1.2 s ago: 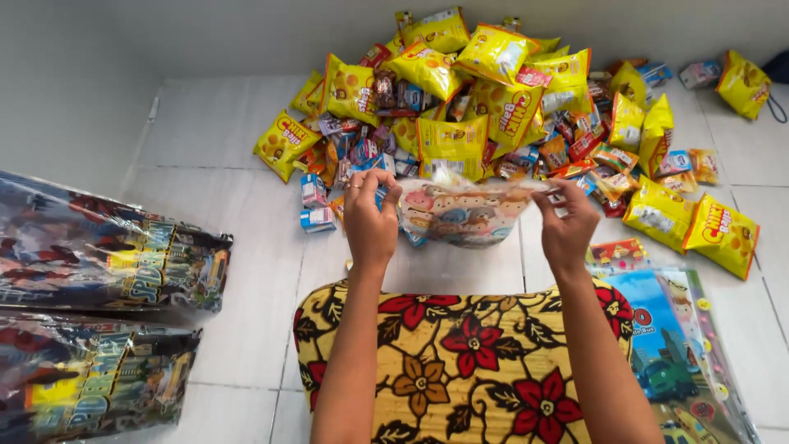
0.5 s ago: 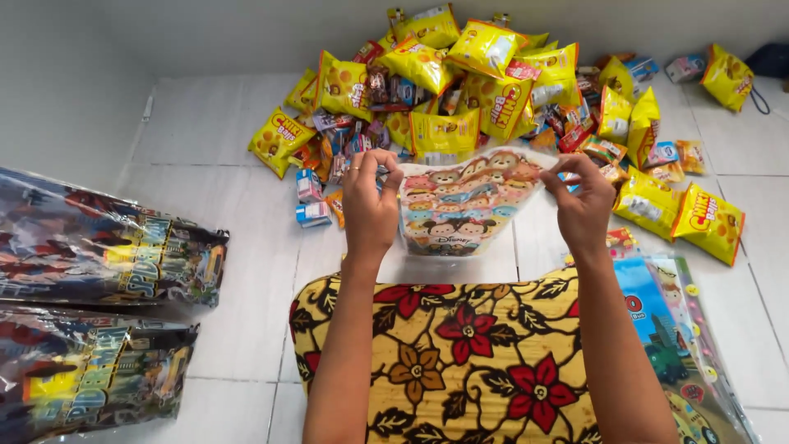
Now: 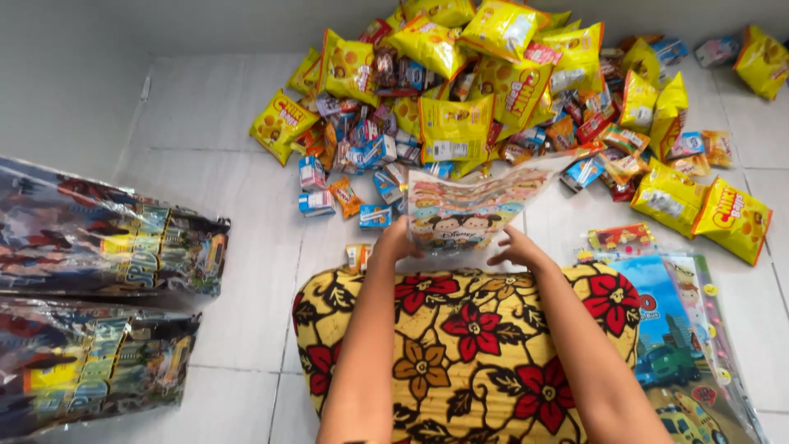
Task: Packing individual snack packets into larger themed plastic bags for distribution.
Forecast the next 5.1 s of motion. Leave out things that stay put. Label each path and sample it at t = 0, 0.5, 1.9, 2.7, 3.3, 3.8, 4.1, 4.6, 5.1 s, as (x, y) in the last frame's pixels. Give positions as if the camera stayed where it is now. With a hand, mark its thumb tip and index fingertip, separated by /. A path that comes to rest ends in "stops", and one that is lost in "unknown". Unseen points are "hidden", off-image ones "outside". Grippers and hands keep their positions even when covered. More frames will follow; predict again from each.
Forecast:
Disney Tsum Tsum plastic gift bag: (464, 218) (467, 204) (475, 174) (469, 174) (456, 211) (461, 193) (458, 201) (476, 202) (499, 200)
yellow Chiki Balls snack packet: (514, 92) (514, 92) (514, 92) (514, 92) (514, 92) (527, 90) (534, 198) (533, 206) (520, 219)
left hand: (425, 262)/(412, 224) (440, 248)/(422, 237) (441, 224)/(435, 226) (426, 210)/(426, 205) (436, 193)/(437, 188) (437, 181)/(434, 179) (428, 187)/(427, 188) (436, 184)/(423, 168) (485, 176)/(488, 146)
right hand: (485, 265)/(498, 228) (457, 253)/(482, 225) (477, 246)/(478, 225) (501, 211)/(504, 205) (544, 149)/(530, 140) (540, 114)/(543, 116) (566, 204)/(564, 203) (510, 196)/(533, 180) (530, 218)/(549, 209)

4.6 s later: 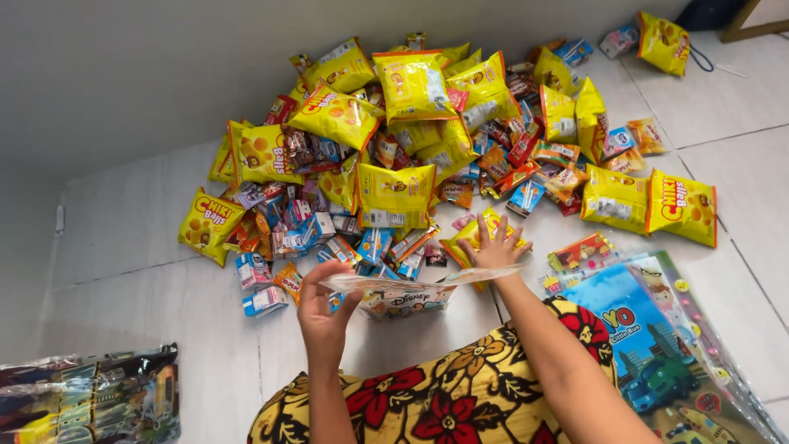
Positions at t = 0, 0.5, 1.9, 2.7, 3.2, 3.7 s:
Disney Tsum Tsum plastic gift bag: (407, 294) (413, 320) (406, 316) (390, 326) (405, 278) (339, 250)
yellow Chiki Balls snack packet: (485, 245) (479, 255) (435, 263) hidden hidden hidden
left hand: (358, 289)/(342, 269) (392, 294)/(383, 267) (343, 286)/(360, 246) (343, 291)/(356, 265) (396, 314)/(377, 273) (315, 286)/(309, 291)
right hand: (460, 240)/(480, 214) (489, 251)/(505, 236) (466, 274)/(447, 205) (426, 285)/(424, 240) (478, 247)/(466, 211) (462, 303)/(465, 277)

